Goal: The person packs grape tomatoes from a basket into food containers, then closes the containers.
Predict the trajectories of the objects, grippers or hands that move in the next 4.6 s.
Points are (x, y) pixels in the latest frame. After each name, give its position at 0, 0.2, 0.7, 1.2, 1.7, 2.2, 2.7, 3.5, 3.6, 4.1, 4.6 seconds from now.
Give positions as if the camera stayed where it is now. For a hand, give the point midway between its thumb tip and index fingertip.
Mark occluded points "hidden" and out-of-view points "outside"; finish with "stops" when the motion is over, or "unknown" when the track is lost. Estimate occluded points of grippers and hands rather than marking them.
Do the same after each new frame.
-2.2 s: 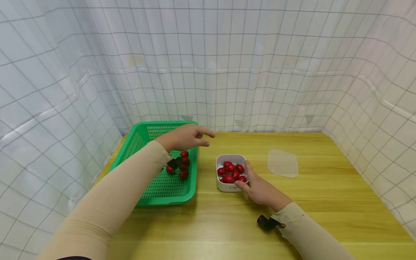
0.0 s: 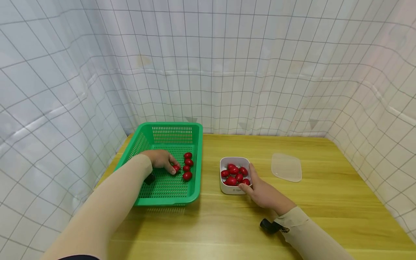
red grape tomato: (177, 168) (177, 168) hidden hidden hidden hidden (177, 168) (177, 166) (177, 162) (182, 138) (211, 143)

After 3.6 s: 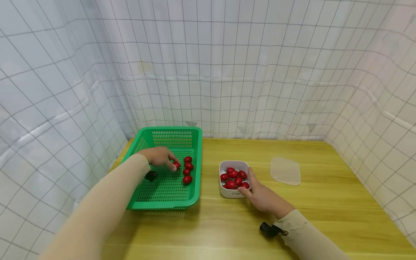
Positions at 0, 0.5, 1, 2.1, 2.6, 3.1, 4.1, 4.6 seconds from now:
red grape tomato: (177, 165) (181, 142) (210, 146) (232, 160) (234, 161) (234, 161) hidden hidden
left hand: (172, 167) (178, 145) (207, 148) (229, 163) (231, 164) (231, 165) (220, 150) (184, 147)

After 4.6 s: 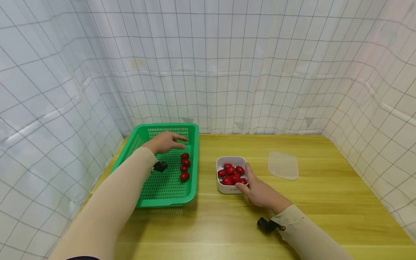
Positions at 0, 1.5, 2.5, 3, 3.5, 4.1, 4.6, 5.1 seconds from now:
left hand: (180, 144) (179, 156) (179, 156) (179, 157) (178, 156) (179, 156) (179, 156) (178, 151)

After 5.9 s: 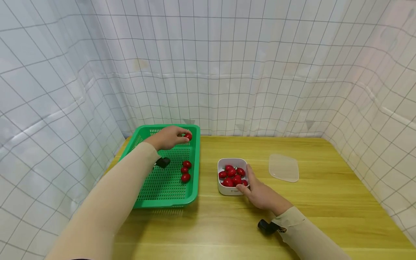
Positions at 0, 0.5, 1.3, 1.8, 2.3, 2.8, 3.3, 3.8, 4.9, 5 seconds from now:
red grape tomato: (188, 136) (211, 144) (231, 159) (233, 161) (234, 161) hidden hidden hidden hidden hidden
left hand: (184, 139) (207, 146) (227, 162) (229, 164) (230, 164) (229, 161) (206, 144) (183, 154) (183, 164) (183, 164)

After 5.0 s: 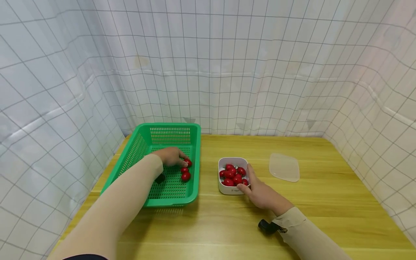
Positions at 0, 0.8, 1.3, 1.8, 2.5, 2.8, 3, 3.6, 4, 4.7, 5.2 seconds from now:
red grape tomato: (188, 163) (188, 163) (188, 162) (187, 146) (207, 142) (218, 147) (224, 151) (229, 155) (229, 155) (230, 155) (227, 163)
left hand: (183, 163) (183, 163) (183, 162) (182, 148) (202, 145) (214, 150) (219, 154) (224, 158) (225, 158) (225, 157) (222, 152)

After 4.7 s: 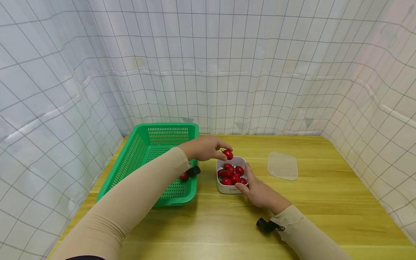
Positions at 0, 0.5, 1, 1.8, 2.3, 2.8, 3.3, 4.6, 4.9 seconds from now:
red grape tomato: (228, 155) (225, 163) stops
red grape tomato: (183, 170) (183, 170) (183, 170) (183, 170) (184, 170) (184, 170) (185, 170) (189, 145) (200, 147)
left hand: (223, 156) (220, 151) (190, 146) (179, 170) (180, 172) (180, 172) (180, 172) (185, 148) (196, 149)

